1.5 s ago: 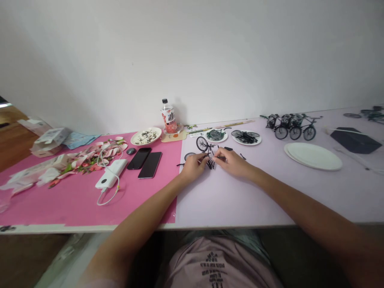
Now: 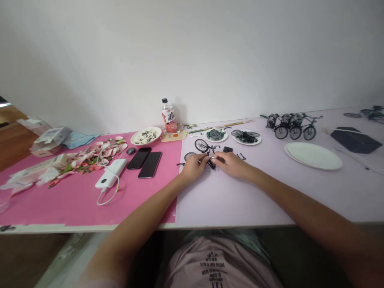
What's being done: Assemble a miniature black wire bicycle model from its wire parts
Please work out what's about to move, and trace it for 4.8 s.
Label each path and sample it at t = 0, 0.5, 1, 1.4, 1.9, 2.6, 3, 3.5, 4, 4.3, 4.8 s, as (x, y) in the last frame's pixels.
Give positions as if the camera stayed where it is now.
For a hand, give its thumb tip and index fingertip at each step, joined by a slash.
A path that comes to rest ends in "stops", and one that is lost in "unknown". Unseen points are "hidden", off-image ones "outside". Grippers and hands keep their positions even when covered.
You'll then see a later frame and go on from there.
left hand: (208, 157)/(210, 161) (208, 158)/(209, 162) (208, 158)/(209, 162) (209, 158)/(209, 164) (209, 158)/(209, 163) (209, 158)/(210, 157) (210, 158)/(210, 155) (208, 155)/(207, 151) stops
right hand: (213, 160)/(215, 165) (213, 161)/(215, 165) (213, 161)/(215, 165) (213, 163)/(214, 166) (212, 161)/(214, 166) (213, 157)/(216, 161) (215, 155)/(223, 163) (214, 156)/(215, 160) (214, 154)/(215, 157) (216, 157)/(217, 156) (214, 154)/(220, 160)

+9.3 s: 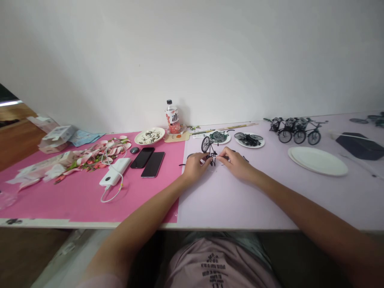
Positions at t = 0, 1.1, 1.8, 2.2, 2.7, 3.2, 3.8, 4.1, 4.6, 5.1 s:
left hand: (212, 159)/(211, 154) (212, 159)/(211, 156) (212, 160)/(212, 159) (212, 161)/(212, 165) (212, 161)/(212, 166) stops
right hand: (217, 157)/(220, 160) (217, 159)/(220, 163) (216, 162)/(218, 167) (215, 164)/(220, 169) stops

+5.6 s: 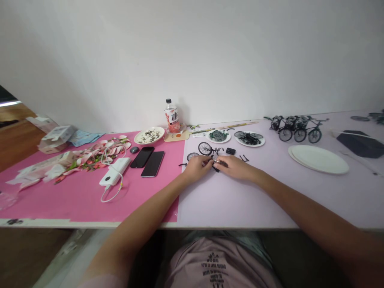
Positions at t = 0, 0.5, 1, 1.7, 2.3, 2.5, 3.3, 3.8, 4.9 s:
left hand: (212, 161)/(211, 168) (212, 161)/(211, 168) (212, 161)/(211, 168) (212, 162)/(210, 169) (212, 162)/(210, 168) (212, 161)/(211, 167) (215, 160)/(214, 158) (214, 160)/(212, 156) (212, 159)/(210, 154)
right hand: (215, 166)/(219, 169) (215, 166)/(218, 169) (215, 166)/(219, 169) (214, 166)/(220, 169) (214, 163)/(217, 169) (215, 161)/(218, 168) (217, 160)/(217, 163) (216, 158)/(215, 160) (217, 159)/(219, 160)

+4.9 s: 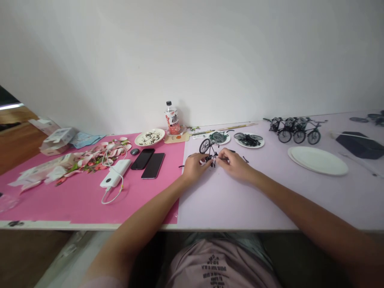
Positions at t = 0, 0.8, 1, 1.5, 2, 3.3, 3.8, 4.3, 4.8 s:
small black screwdriver: (224, 160) (225, 158) (225, 159) (224, 159) (227, 150) (224, 154) stops
left hand: (212, 161)/(210, 156) (212, 160)/(210, 156) (212, 160)/(210, 156) (211, 159)/(210, 155) (210, 152)/(208, 150) (210, 158)/(211, 154) (206, 162)/(212, 155) stops
right hand: (217, 160)/(219, 161) (216, 157)/(223, 162) (216, 158)/(222, 161) (217, 158)/(220, 160) (220, 151)/(221, 150) (219, 155)/(217, 155) (217, 157)/(214, 159) (219, 154)/(214, 158) (218, 156)/(216, 151)

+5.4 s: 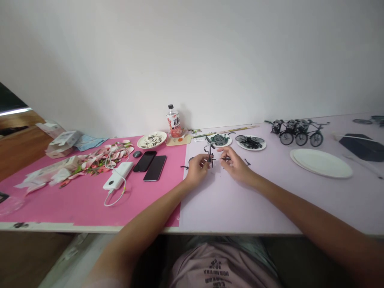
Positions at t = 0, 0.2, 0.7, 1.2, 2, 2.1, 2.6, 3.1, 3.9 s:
partly assembled black miniature bicycle: (211, 151) (211, 151) (211, 152) (206, 149) (199, 149) (197, 149) (194, 151) stops
small black screwdriver: (226, 159) (227, 159) (227, 158) (236, 148) (218, 166) (213, 167) stops
left hand: (207, 163)/(212, 158) (207, 164)/(212, 158) (207, 164)/(213, 159) (205, 159)/(209, 155) (201, 152)/(201, 150) (200, 151)/(200, 149) (196, 147)/(195, 147) stops
right hand: (219, 159)/(218, 153) (222, 155)/(218, 154) (220, 160)/(219, 152) (233, 148)/(232, 147) (222, 161)/(220, 162) (224, 159)/(222, 160) (233, 155)/(230, 152) (234, 155)/(233, 149) (197, 202)/(187, 183)

